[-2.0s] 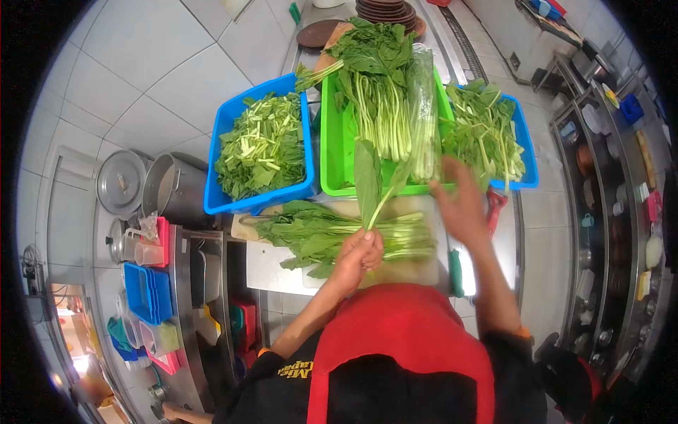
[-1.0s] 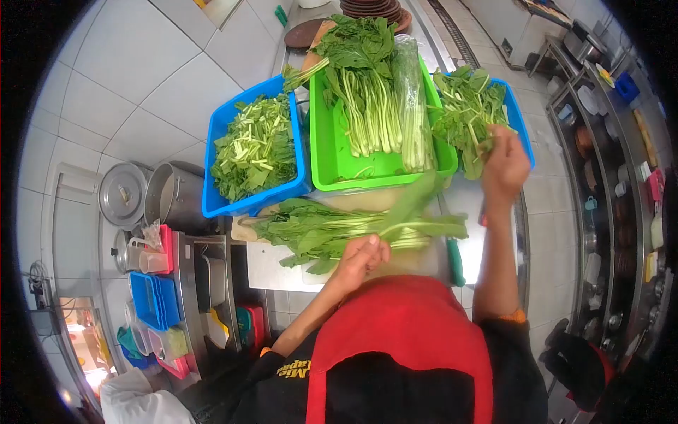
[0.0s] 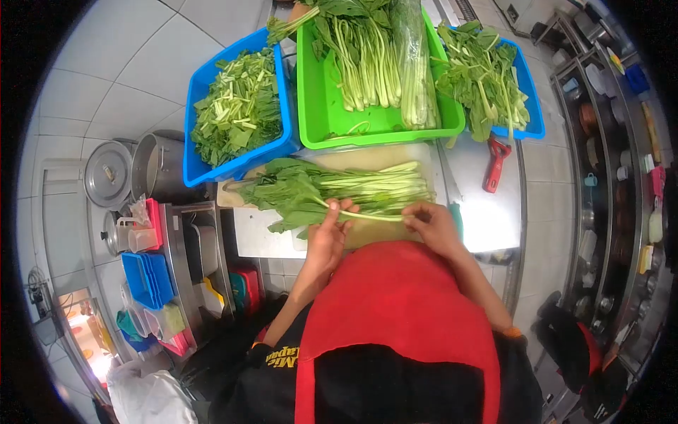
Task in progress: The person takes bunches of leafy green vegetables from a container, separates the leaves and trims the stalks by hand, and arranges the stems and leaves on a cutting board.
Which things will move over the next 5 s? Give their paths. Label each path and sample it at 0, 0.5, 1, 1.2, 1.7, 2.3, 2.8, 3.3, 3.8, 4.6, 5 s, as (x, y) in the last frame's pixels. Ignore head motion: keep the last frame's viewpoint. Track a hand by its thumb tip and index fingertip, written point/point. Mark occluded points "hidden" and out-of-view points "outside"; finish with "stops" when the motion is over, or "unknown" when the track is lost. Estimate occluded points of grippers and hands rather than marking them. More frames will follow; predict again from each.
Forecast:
leafy green sprig: (344, 213) (345, 178) hidden hidden hidden hidden hidden hidden hidden hidden hidden
leafy green bunch: hidden hidden hidden (344, 57) (344, 53) (386, 111) (398, 151) (401, 160) (396, 160) (406, 170) (401, 168)
left hand: (336, 200)/(340, 197) (292, 179)/(281, 171) (365, 112)/(369, 102) (356, 85)/(348, 80) (351, 90)/(331, 80) (403, 162)/(391, 162) (407, 208)/(398, 223) (400, 174)/(419, 169) (404, 178)/(414, 173) (420, 189)/(424, 182) (415, 182)/(419, 177)
right hand: (406, 217)/(405, 212) (421, 167)/(418, 158) (419, 171)/(417, 159) (412, 178)/(412, 165) (415, 178)/(413, 164) (407, 148)/(408, 136) (405, 196)/(407, 187) (408, 206)/(406, 199) (419, 188)/(427, 180) (431, 190)/(433, 180) (427, 199)/(437, 193)

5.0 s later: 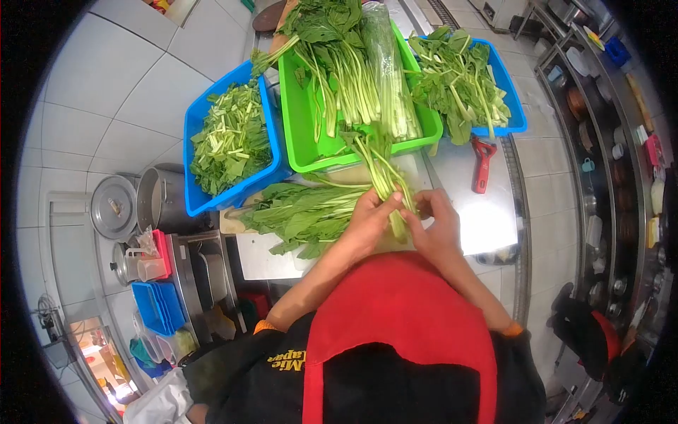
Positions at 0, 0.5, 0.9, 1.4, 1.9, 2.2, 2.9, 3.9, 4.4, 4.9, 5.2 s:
leafy green bunch: (383, 180) (378, 178) (369, 183) (364, 180) (377, 159) (422, 113) (410, 178) (411, 172) (371, 169) (381, 181) (359, 165)
thick pale green stalk with leaves: hidden hidden hidden hidden (349, 193) (313, 97) (340, 143) stops
left hand: (398, 193)/(403, 188) (388, 188)/(399, 179) (379, 191)/(386, 187) (373, 201)/(377, 183) (345, 188)/(352, 171) (316, 119)/(321, 113) (409, 173)/(420, 155) (418, 189)/(422, 165) (376, 177)/(386, 173) (376, 170)/(393, 157) (362, 160)/(376, 132)
right hand: (411, 206)/(419, 200) (414, 202)/(419, 200) (422, 202)/(424, 201) (389, 214)/(397, 202) (424, 171)/(425, 170) (485, 151)/(480, 150) (422, 219)/(431, 199) (422, 199)/(429, 186) (495, 111)/(499, 114) (390, 208)/(393, 204) (393, 233)/(393, 246)

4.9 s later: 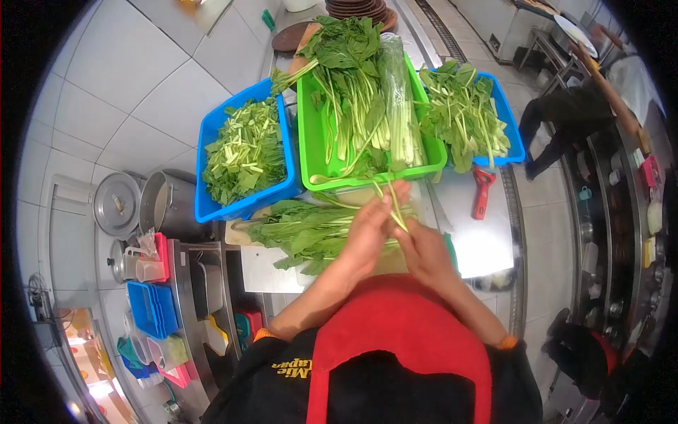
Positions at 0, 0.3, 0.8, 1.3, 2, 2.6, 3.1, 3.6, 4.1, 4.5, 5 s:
leafy green bunch: (390, 201) (373, 185) (356, 193) (344, 209) (356, 203) (378, 192) (387, 196) (418, 208) (399, 222) (371, 215) (374, 216)
left hand: (387, 191)/(401, 180) (378, 180)/(390, 156) (330, 191)/(380, 164) (308, 196)/(377, 216) (330, 179)/(350, 181) (352, 181)/(366, 183) (397, 195)/(406, 187) (418, 211)/(418, 198) (419, 215)/(420, 225) (388, 204)/(393, 207) (390, 210)/(391, 216)
right hand: (398, 227)/(400, 224) (399, 249)/(398, 262) (401, 252)/(396, 247) (395, 259)/(394, 252) (402, 246)/(410, 230) (427, 224)/(426, 221) (441, 202)/(428, 207) (460, 200)/(446, 209) (527, 126)/(516, 134) (430, 156)/(432, 153) (479, 130)/(480, 124)

